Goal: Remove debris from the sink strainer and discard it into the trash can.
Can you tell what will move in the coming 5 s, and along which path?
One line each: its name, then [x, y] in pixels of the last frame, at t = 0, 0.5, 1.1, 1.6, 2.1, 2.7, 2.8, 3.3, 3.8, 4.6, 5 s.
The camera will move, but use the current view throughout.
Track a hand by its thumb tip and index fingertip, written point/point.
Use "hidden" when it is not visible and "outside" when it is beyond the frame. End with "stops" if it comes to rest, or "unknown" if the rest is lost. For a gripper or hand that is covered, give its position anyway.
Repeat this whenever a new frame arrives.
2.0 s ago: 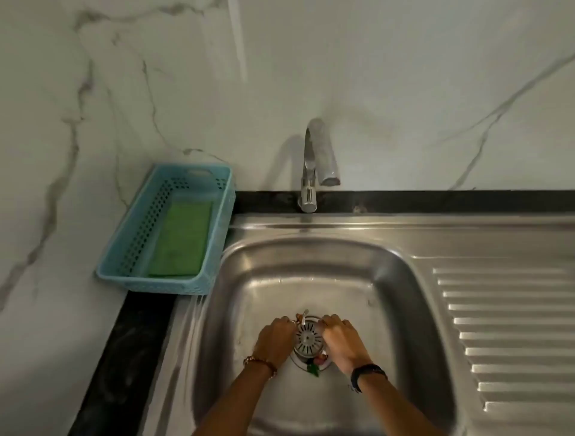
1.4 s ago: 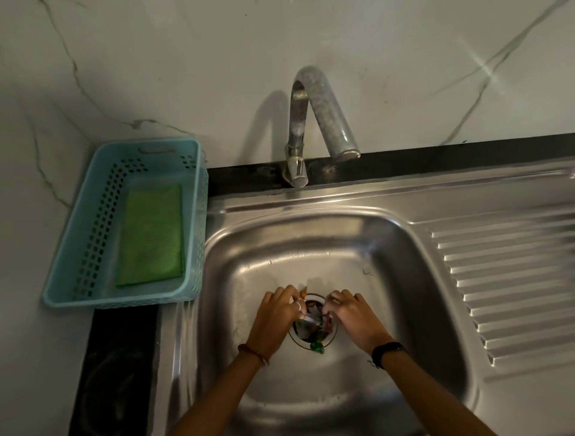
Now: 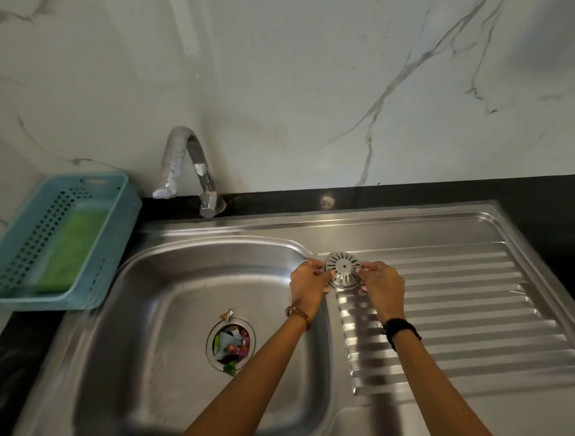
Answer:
crumpled silvery wrapper scrap: [226, 316] [227, 317] [191, 336] [142, 362] outside outside outside hidden hidden hidden hidden
small white and yellow wrapper scrap: hidden hidden hidden [129, 370] outside outside outside hidden hidden hidden hidden
left hand: [332, 271]/[325, 268] [212, 317]/[215, 319] [216, 314]/[221, 312] [117, 385]/[87, 379] outside outside outside outside outside [213, 350]/[214, 334] [218, 354]/[215, 337]
right hand: [358, 268]/[361, 266] [242, 318]/[239, 321] [223, 332]/[228, 331] [137, 374]/[130, 382] outside outside outside outside outside [237, 337]/[243, 341] [242, 345]/[246, 345]

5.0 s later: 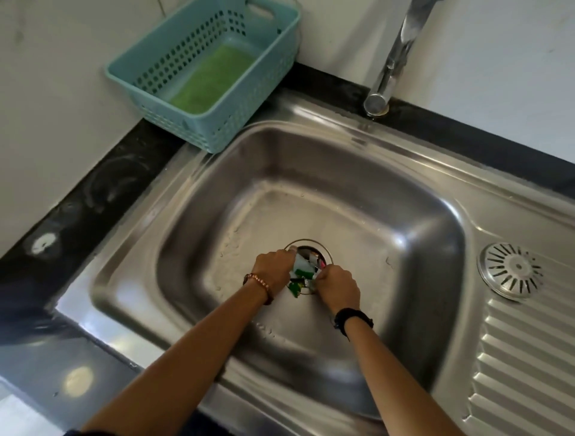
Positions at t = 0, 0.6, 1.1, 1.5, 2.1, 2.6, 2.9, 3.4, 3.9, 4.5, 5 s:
green and orange wrapper scrap: [299, 272] [299, 267] [78, 362] outside hidden hidden hidden hidden hidden hidden hidden
silver and green wrapper scrap: hidden [312, 258] [86, 346] outside hidden hidden hidden hidden hidden hidden hidden
green and yellow wrapper scrap: hidden hidden hidden hidden hidden hidden hidden hidden [305, 266] [299, 269] outside
white barcode wrapper scrap: hidden hidden [302, 272] [302, 272] [302, 272] [302, 272] [302, 272] [302, 272] [312, 258] [327, 255] [10, 389]
left hand: [292, 269]/[293, 251] [291, 249]/[288, 249] [66, 355]/[63, 363] outside outside outside outside [253, 301]/[262, 306] [301, 285]/[295, 272] [292, 274]/[296, 271] outside
right hand: [321, 275]/[321, 277] [317, 264]/[321, 258] [104, 352]/[94, 354] outside outside outside outside [297, 274]/[292, 283] [322, 255]/[319, 249] [329, 264]/[327, 267] outside

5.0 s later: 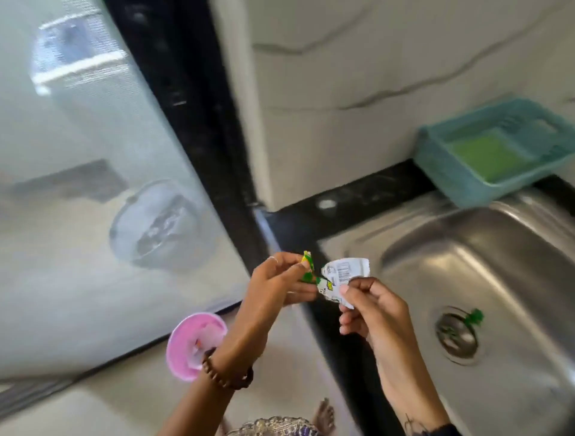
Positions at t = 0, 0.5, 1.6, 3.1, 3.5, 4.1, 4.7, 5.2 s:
green and yellow wrapper scrap: [309, 268] [166, 353] hidden hidden hidden hidden hidden hidden
white barcode wrapper scrap: [344, 278] [184, 342] hidden hidden hidden hidden hidden hidden
small green wrapper scrap: hidden hidden hidden [455, 330] [447, 317] [226, 295] [177, 336] hidden
green and pale blue wrapper scrap: [474, 317] [474, 317] [474, 317] hidden hidden [260, 303] [189, 335] hidden
left hand: [307, 266]/[310, 267] [166, 354]/[165, 354] [176, 286]/[168, 295] [445, 316]/[442, 315] [439, 310]/[439, 310] [227, 295]/[219, 293] [174, 341]/[173, 340] [174, 335]/[180, 339]
right hand: [339, 290]/[341, 293] [186, 342]/[184, 340] [186, 287]/[179, 300] [478, 337]/[473, 335] [454, 335]/[449, 336] [238, 317]/[255, 318] [192, 335]/[189, 332] [189, 328]/[181, 331]

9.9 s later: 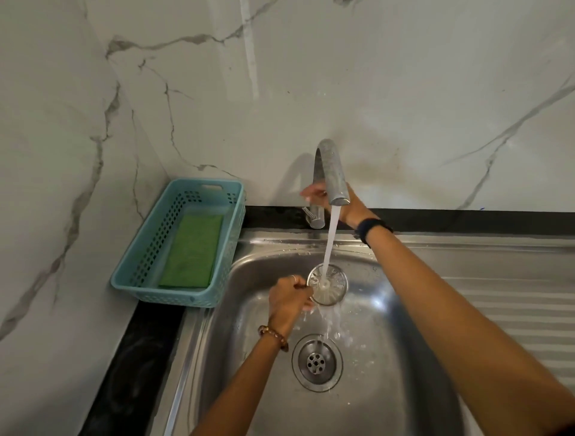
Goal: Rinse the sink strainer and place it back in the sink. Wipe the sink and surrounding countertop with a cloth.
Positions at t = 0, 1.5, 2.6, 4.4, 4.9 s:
round metal sink strainer: [327, 284] [324, 360] [317, 366] stops
green cleaning cloth: [192, 250] [192, 250] [192, 250] hidden [305, 245]
left hand: [311, 289]/[313, 291] [284, 394]/[290, 358] [284, 335]/[284, 306] unknown
right hand: [308, 196]/[306, 196] [342, 359]/[338, 354] [292, 346]/[289, 332] unknown

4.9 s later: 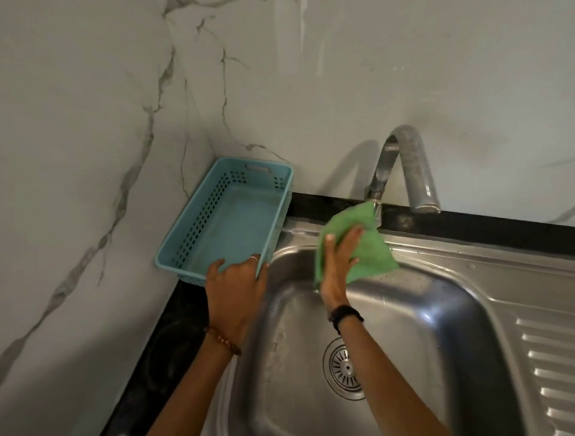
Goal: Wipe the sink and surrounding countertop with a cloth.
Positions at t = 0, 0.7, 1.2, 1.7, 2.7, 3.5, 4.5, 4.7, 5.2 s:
green cleaning cloth: [356, 245] [312, 242] [409, 259] [401, 263] [489, 294] [539, 300] [568, 323] [519, 306] outside
left hand: [264, 265]/[258, 267] [265, 260]/[258, 264] [294, 270]/[284, 232] [300, 275]/[300, 225] [307, 280]/[296, 225] [466, 291]/[456, 251] [532, 318]/[455, 251] [490, 314]/[461, 251] [552, 325]/[462, 248]
right hand: [335, 234]/[350, 224] [267, 259]/[265, 238] [382, 273]/[382, 252] [358, 263]/[366, 240] [447, 269]/[457, 253] [572, 281]/[546, 290] [526, 287]/[542, 263] [480, 287]/[478, 257] outside

